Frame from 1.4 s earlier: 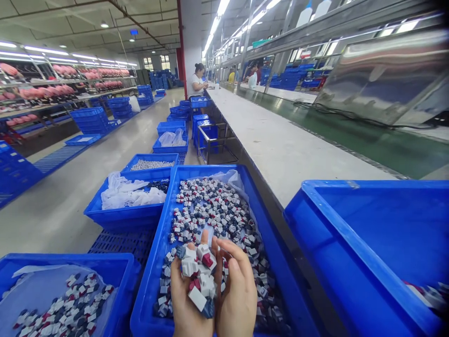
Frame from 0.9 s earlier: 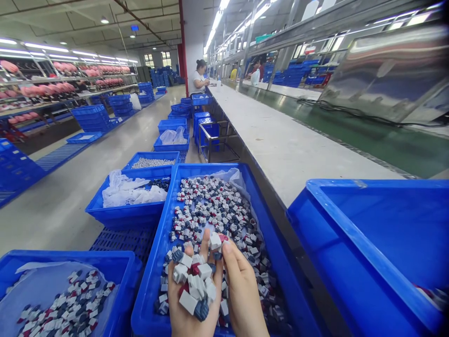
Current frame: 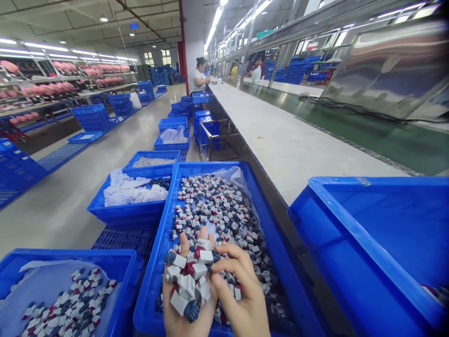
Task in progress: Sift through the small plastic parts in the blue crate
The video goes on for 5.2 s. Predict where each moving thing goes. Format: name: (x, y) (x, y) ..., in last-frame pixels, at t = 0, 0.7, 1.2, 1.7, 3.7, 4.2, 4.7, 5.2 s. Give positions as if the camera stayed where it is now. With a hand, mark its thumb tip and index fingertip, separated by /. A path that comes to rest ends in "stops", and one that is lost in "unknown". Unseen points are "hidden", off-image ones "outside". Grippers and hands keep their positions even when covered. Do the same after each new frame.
handful of small white, navy and red plastic parts: (189, 280) (186, 278) (190, 279) (199, 279) hidden hidden hidden hidden
handful of small white, navy and red plastic parts: hidden hidden hidden hidden hidden hidden (194, 246) (191, 256)
left hand: (173, 258)/(184, 234) (169, 260)/(181, 236) (173, 262)/(188, 239) (196, 263)/(190, 238) unknown
right hand: (216, 270)/(212, 270) (194, 325)/(201, 257) (192, 335)/(200, 255) (223, 272)/(216, 275) (211, 289)/(210, 266) unknown

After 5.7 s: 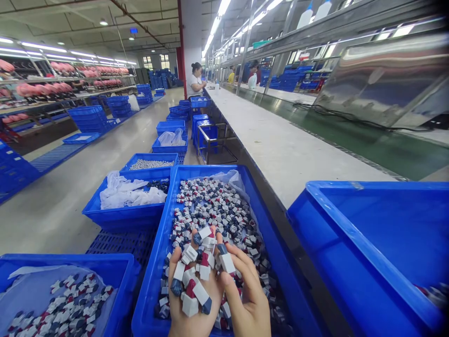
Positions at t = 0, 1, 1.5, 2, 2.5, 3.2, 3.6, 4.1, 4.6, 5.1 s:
handful of small white, navy and red plastic parts: (196, 271) (199, 281) (204, 273) (212, 283) (217, 295) (210, 298) (210, 295) (207, 294) (208, 299) (214, 299)
left hand: (209, 270)/(198, 239) (191, 259)/(197, 246) (190, 260)/(196, 246) (193, 261)/(203, 250) (198, 265)/(208, 255) (199, 261)/(208, 249) (199, 262)/(207, 251) (193, 261)/(206, 247) (194, 262)/(208, 249) (205, 262)/(211, 252)
right hand: (224, 273)/(222, 256) (211, 257)/(208, 266) (224, 249)/(214, 248) (242, 257)/(230, 253) (253, 261)/(238, 260) (223, 263)/(222, 257) (230, 271)/(225, 263) (230, 290)/(224, 286) (217, 291)/(213, 263) (221, 253)/(216, 270)

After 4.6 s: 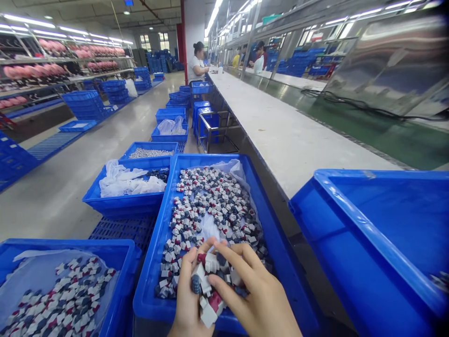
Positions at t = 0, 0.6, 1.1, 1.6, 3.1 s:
handful of small white, navy and red plastic parts: (208, 284) (214, 284) (207, 280) (200, 273) (176, 272)
left hand: (195, 248)/(209, 237) (205, 249)/(212, 239) (203, 266)/(191, 250) (192, 245)/(205, 242) (174, 259)/(181, 243)
right hand: (218, 277)/(213, 250) (222, 241)/(216, 256) (221, 247)/(215, 246) (196, 298)/(198, 277) (213, 285)/(217, 261)

